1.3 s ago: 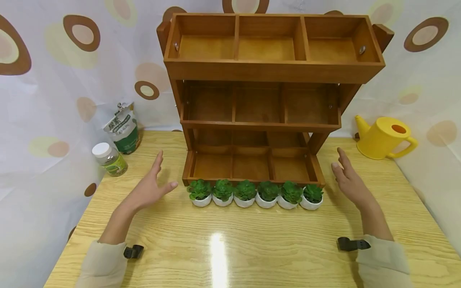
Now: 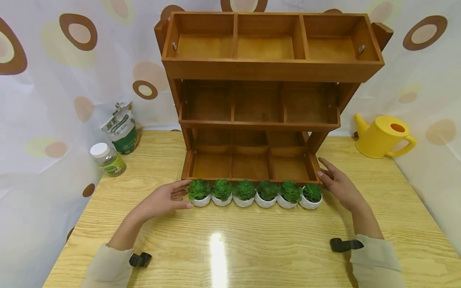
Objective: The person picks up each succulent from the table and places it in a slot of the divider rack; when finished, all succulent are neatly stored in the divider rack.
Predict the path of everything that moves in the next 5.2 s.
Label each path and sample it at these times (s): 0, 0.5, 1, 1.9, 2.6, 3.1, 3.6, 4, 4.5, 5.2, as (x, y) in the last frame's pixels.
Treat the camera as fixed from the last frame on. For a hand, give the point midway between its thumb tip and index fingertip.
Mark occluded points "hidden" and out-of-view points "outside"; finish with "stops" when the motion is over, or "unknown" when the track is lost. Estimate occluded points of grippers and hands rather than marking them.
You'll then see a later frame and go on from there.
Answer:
green succulent in white pot: (200, 194) (199, 193) (198, 195) (198, 175) (199, 162) (202, 159) (209, 160) (212, 161) (215, 164) (214, 166)
left hand: (199, 189) (205, 190) (205, 190) (202, 172) (204, 159) (208, 158) (213, 158) (217, 160) (220, 161) (215, 161)

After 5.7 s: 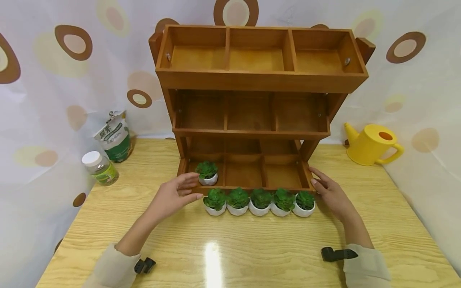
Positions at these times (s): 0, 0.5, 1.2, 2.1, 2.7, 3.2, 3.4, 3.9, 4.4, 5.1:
green succulent in white pot: (215, 202) (215, 202) (215, 202) (215, 204) (215, 204) (216, 193) (218, 188) (225, 180) (231, 175) (239, 175)
left hand: (207, 183) (210, 194) (215, 199) (221, 201) (221, 201) (221, 190) (222, 185) (231, 178) (235, 173) (244, 173)

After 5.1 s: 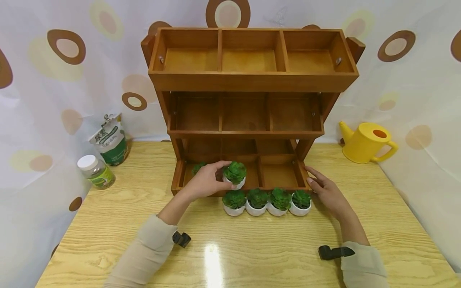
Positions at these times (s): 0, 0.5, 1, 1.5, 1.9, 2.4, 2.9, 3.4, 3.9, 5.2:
green succulent in white pot: (235, 175) (241, 175) (242, 172) (247, 173) (247, 173) (248, 174) (246, 173) stops
left hand: (240, 174) (245, 173) (246, 169) (251, 170) (251, 170) (252, 171) (249, 169) (250, 168) (240, 169) (229, 197)

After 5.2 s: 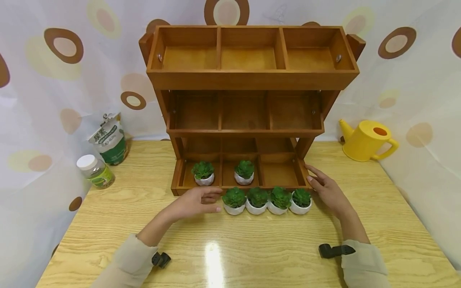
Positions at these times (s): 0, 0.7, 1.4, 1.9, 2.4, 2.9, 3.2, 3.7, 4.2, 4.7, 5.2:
green succulent in white pot: (234, 202) (234, 202) (236, 206) (234, 207) (230, 204) (232, 194) (240, 188) (253, 178) (261, 172) (271, 167) (280, 166)
left hand: (229, 196) (234, 197) (242, 202) (243, 204) (237, 200) (239, 191) (246, 183) (258, 176) (265, 168) (276, 163) (284, 162)

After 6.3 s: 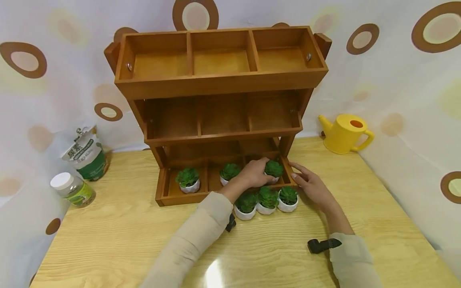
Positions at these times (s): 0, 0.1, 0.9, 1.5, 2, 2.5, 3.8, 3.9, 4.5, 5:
dark green succulent in white pot: (246, 206) (246, 206) (246, 206) (246, 206) (246, 206) (246, 206) (246, 206) (246, 207) (238, 196) (231, 186)
left hand: (277, 167) (277, 166) (274, 161) (243, 185) (239, 203) (244, 201) (253, 204) (253, 204) (245, 192) (237, 182)

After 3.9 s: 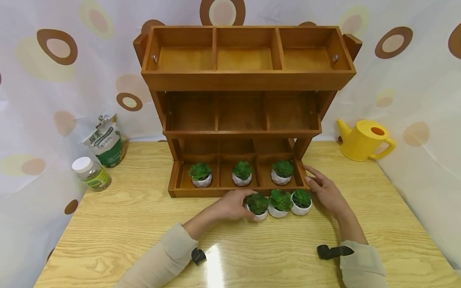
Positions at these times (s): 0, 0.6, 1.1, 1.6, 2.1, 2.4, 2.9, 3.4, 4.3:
dark green succulent in white pot: (257, 206) (251, 195) (244, 184) (233, 165) (212, 135) (202, 121) (191, 110) (191, 110) (192, 118)
left hand: (264, 204) (257, 191) (251, 181) (240, 164) (221, 136) (210, 121) (200, 110) (199, 111) (202, 117)

